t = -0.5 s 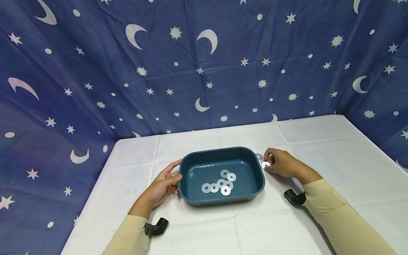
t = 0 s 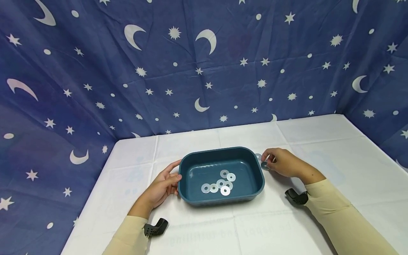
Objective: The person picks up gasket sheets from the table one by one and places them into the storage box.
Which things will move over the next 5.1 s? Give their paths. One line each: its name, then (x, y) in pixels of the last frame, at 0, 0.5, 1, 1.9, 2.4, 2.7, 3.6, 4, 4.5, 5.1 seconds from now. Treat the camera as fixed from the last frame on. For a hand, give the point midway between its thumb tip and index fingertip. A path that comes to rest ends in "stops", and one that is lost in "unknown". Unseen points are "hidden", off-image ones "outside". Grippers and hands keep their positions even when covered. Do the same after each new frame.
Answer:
round silver metal gasket: (265, 166) (264, 162) (260, 163) (236, 179) (232, 184) stops
right hand: (264, 163) (263, 159) (259, 160) (234, 176) (230, 181) (230, 180) (230, 181) (227, 178) (238, 161) (258, 147)

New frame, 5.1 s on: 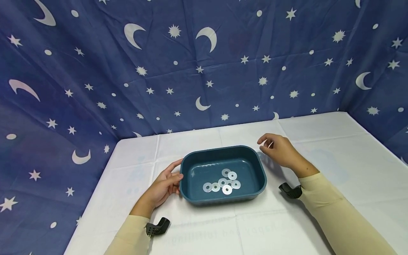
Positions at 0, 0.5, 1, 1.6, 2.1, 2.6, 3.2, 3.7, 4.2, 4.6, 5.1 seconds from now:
round silver metal gasket: (259, 155) (259, 155) (261, 156) (263, 159) (265, 158) (264, 158) (264, 153) (263, 149) (255, 150) (245, 159) (238, 169)
right hand: (259, 146) (260, 152) (260, 157) (263, 160) (264, 159) (264, 156) (264, 152) (264, 147) (255, 149) (244, 158) (238, 168)

